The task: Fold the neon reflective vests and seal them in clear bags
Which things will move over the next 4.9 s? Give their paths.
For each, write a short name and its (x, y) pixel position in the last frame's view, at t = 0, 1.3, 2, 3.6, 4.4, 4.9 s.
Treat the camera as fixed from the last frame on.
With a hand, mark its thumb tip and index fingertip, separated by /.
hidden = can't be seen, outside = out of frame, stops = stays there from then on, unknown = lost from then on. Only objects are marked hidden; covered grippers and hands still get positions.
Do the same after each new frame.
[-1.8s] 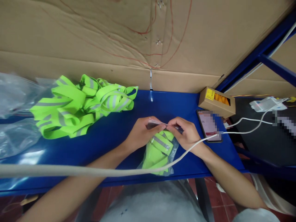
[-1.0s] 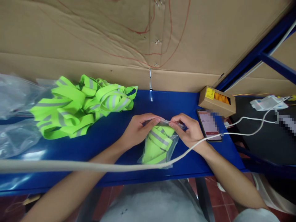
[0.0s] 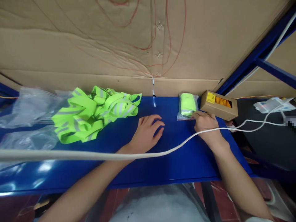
neon reflective strap vest with black buckle: (117, 106) (110, 104) (149, 130) (162, 137) (162, 144) (165, 148)
left hand: (162, 128)/(164, 126) (128, 112)/(130, 100) (144, 116)/(140, 113) (156, 131)/(153, 117) (154, 125)/(156, 129) unknown
right hand: (198, 121)/(191, 119) (166, 146)/(159, 150) (158, 149)/(166, 116) (166, 132)/(162, 126) (162, 141)/(166, 121) (167, 132)/(163, 125)

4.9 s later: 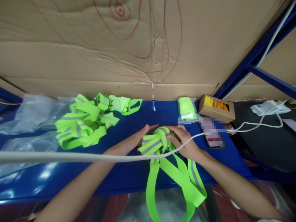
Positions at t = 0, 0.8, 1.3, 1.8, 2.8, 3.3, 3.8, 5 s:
neon reflective strap vest with black buckle: (166, 151) (168, 148) (169, 147) (173, 154) (172, 148) (159, 141) (157, 129) (157, 140)
right hand: (167, 135)/(163, 128) (174, 135)/(175, 127) (168, 133)/(171, 119) (173, 136)/(161, 132) (176, 123)/(176, 121) (172, 131)/(174, 124) (175, 130)/(179, 116) (166, 145)/(163, 138)

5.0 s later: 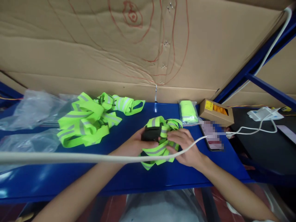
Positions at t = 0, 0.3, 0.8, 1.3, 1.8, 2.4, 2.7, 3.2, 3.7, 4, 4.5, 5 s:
neon reflective strap vest with black buckle: (161, 141) (157, 137) (151, 128) (148, 129) (142, 128) (146, 123) (144, 126) (142, 119) (123, 126) (154, 159) (151, 136) (151, 137)
left hand: (160, 145)/(160, 133) (156, 129)/(153, 123) (141, 118)/(139, 114) (142, 127)/(142, 125) (119, 108)/(125, 105) (136, 125)/(142, 112) (111, 120)/(117, 127) (71, 100)/(85, 100) (97, 114)/(114, 104) (159, 170)/(169, 156) (143, 131)/(141, 117) (162, 156)/(168, 140)
right hand: (169, 146)/(167, 139) (166, 151)/(159, 148) (167, 146)/(158, 137) (162, 145)/(161, 133) (173, 133)/(175, 131) (166, 142)/(168, 127) (168, 140)/(165, 131) (179, 132)/(179, 122) (174, 132)/(181, 114) (160, 172)/(158, 136) (175, 142)/(173, 131) (164, 156)/(161, 139)

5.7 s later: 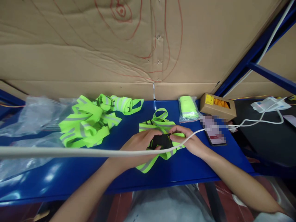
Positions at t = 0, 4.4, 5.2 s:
neon reflective strap vest with black buckle: (158, 139) (144, 136) (151, 140)
left hand: (158, 146)/(160, 137) (61, 95)/(31, 97) (148, 128)/(155, 128)
right hand: (169, 135)/(170, 136) (207, 102)/(209, 96) (177, 126)/(166, 116)

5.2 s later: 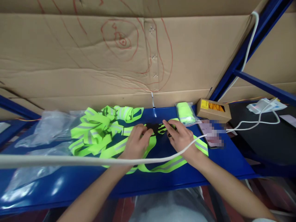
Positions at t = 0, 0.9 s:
left hand: (147, 133)/(154, 133) (145, 129)/(156, 123)
right hand: (173, 130)/(163, 122) (169, 136)/(167, 110)

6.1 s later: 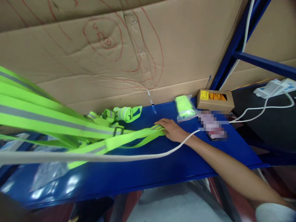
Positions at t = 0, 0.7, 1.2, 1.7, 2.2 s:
neon reflective strap vest with black buckle: (83, 129) (89, 124) (131, 114) (142, 125) (139, 134)
right hand: (161, 133)/(152, 125) (171, 130)/(166, 114) (97, 119)/(140, 55) (124, 128)/(127, 105) (126, 146)/(118, 129)

